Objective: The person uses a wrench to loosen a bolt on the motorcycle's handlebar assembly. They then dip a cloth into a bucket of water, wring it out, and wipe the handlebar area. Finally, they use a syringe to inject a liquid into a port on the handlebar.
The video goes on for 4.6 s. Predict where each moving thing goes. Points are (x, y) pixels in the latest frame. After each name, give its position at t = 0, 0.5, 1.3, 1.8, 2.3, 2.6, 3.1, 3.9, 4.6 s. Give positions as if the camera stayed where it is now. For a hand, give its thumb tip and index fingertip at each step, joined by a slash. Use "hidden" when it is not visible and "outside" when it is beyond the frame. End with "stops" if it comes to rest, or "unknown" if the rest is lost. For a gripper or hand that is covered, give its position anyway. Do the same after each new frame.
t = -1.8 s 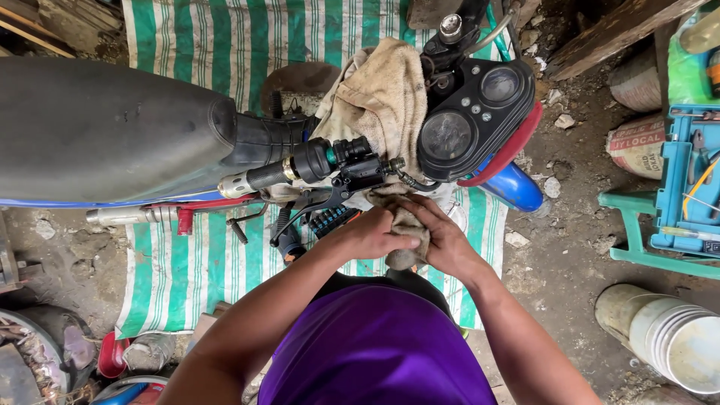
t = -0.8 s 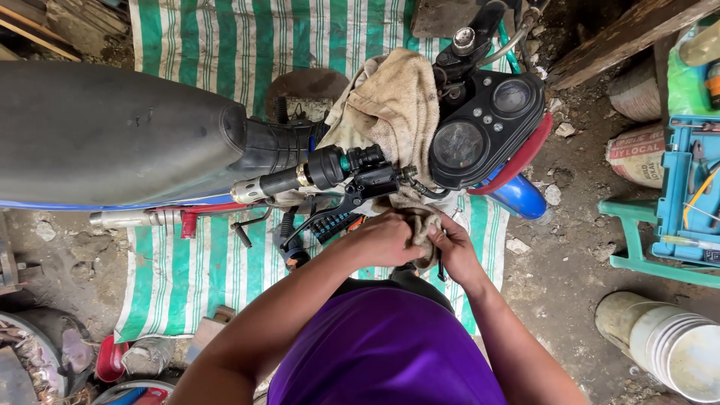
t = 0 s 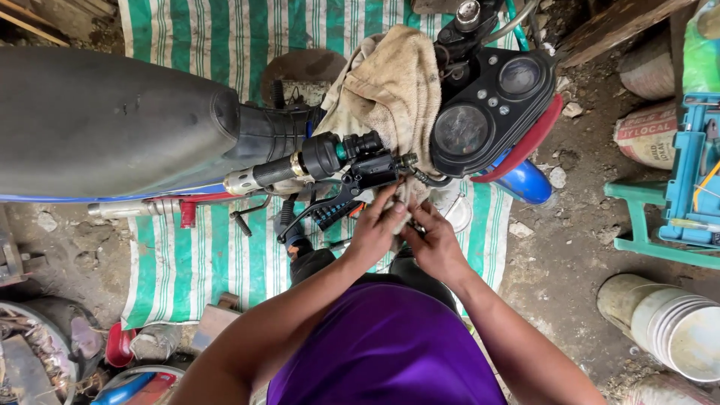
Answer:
stained beige cloth: (394, 110) (395, 116) (224, 116) stops
small silver wrench: (417, 228) (428, 226) (532, 362) outside outside outside (718, 375) (692, 367) (713, 404)
left hand: (402, 205)/(401, 181) (401, 233)/(388, 201) (559, 302)/(547, 272) (601, 348)/(601, 325) (667, 397)/(648, 382) (700, 385)/(682, 378) (623, 315)/(613, 311) (632, 329)/(627, 327) (652, 334)/(645, 336)
right hand: (400, 224)/(400, 199) (418, 222)/(411, 210) (547, 354)/(541, 353) outside outside outside (702, 365)/(700, 359) (678, 361)/(678, 358) (695, 394)/(694, 391)

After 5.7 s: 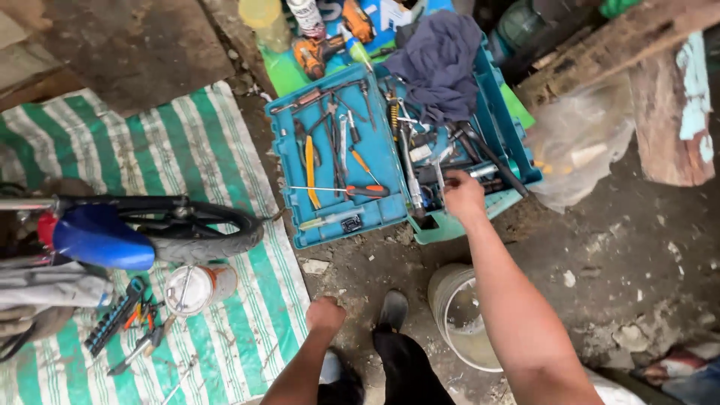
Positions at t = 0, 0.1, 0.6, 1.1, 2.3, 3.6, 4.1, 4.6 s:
stained beige cloth: (28, 316) (28, 316) (28, 316) (28, 316) (28, 316) outside outside outside
small silver wrench: (440, 178) (440, 155) hidden hidden hidden hidden hidden hidden
left hand: (337, 309)/(335, 307) (337, 318)/(342, 313) (315, 345)/(320, 327) (219, 344)/(231, 333) (28, 360)/(50, 348) outside outside outside
right hand: (446, 189)/(444, 177) (435, 192)/(431, 181) (274, 316)/(278, 317) outside/(160, 403) outside/(54, 373) outside outside outside

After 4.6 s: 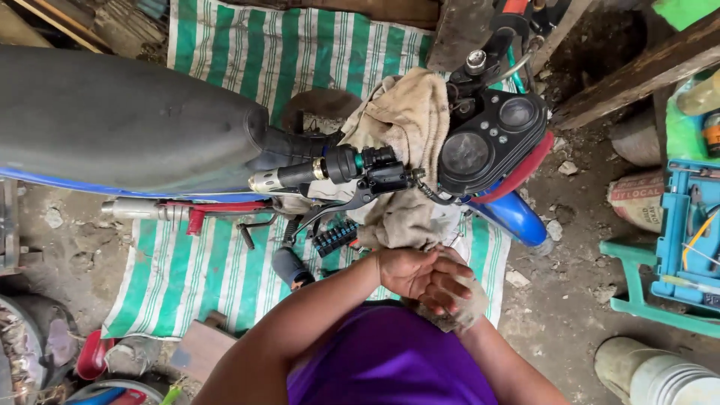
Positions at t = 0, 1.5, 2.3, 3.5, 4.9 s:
stained beige cloth: (407, 133) (403, 124) (421, 140) (405, 125) (406, 123)
left hand: (435, 247)/(471, 273) (398, 228)/(414, 246) (416, 216)/(411, 219) (421, 210)/(412, 204) (409, 217)/(405, 200)
right hand: (430, 249)/(415, 253) (413, 181)/(409, 145) (467, 165)/(474, 144) (409, 187)/(411, 160) (406, 183)/(404, 168)

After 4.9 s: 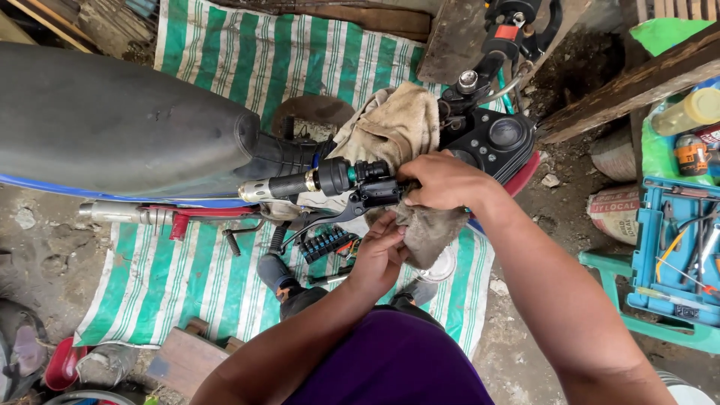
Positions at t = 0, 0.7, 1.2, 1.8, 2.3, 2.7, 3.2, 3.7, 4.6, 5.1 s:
stained beige cloth: (403, 137) (389, 140) (401, 139) (408, 140) (392, 120) stops
plastic syringe with yellowish fluid: (671, 298) (671, 298) (671, 298) (671, 298) (671, 298) (671, 298) (671, 298) (689, 292) (611, 223) (465, 143)
left hand: (403, 230)/(400, 213) (398, 224)/(393, 211) (388, 238)/(387, 226) (387, 253)/(399, 238) (410, 290)/(406, 283) (500, 284)/(487, 279) (495, 287)/(484, 284) (491, 291)/(480, 287) (358, 286)/(361, 279) (334, 212)/(342, 196)
right hand: (403, 198)/(400, 181) (404, 200)/(404, 185) (427, 257)/(435, 237) (397, 252)/(403, 241) (444, 305)/(444, 302) (589, 300)/(587, 296) (673, 283)/(666, 295) (688, 286)/(686, 292) (598, 234)/(589, 225) (453, 166)/(448, 144)

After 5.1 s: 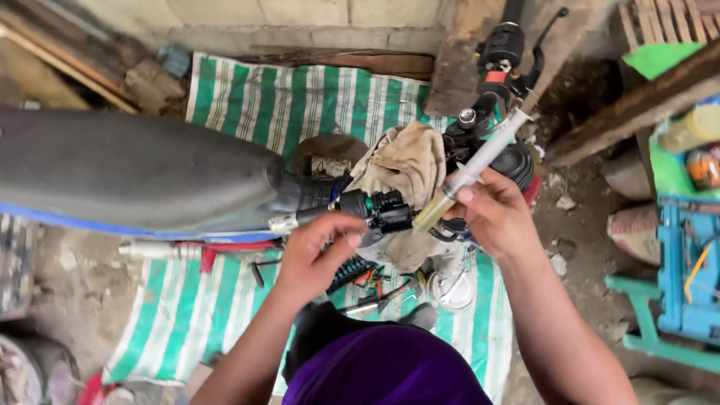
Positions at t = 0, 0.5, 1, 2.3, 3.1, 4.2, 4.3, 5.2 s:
plastic syringe with yellowish fluid: (469, 172) (446, 146) (422, 162) (426, 171) (431, 172) (424, 175) (427, 175) (432, 178)
left hand: (359, 236)/(365, 222) (360, 179)/(367, 169) (423, 187)/(422, 155) (363, 178)/(364, 161) (359, 184)/(359, 178) (333, 204)/(336, 198) (326, 202)/(329, 197) (326, 190)/(328, 188)
right hand: (461, 192)/(455, 173) (438, 166)/(430, 154) (417, 184)/(412, 171) (468, 167)/(403, 174) (467, 158)/(414, 170) (466, 168)/(423, 176) (506, 144)/(430, 185) (492, 133)/(446, 181)

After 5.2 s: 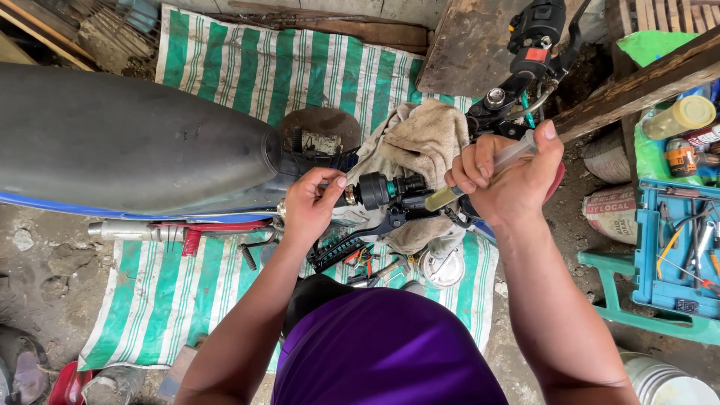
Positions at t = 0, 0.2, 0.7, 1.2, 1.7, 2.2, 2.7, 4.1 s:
plastic syringe with yellowish fluid: (481, 172) (480, 170) (472, 172) stops
right hand: (556, 126)/(491, 175) (554, 124)/(490, 174) (540, 131)/(482, 180) (532, 132)/(477, 182) (530, 131)/(479, 182) (525, 132)/(479, 182) (520, 131)/(476, 182) (518, 131)/(475, 179)

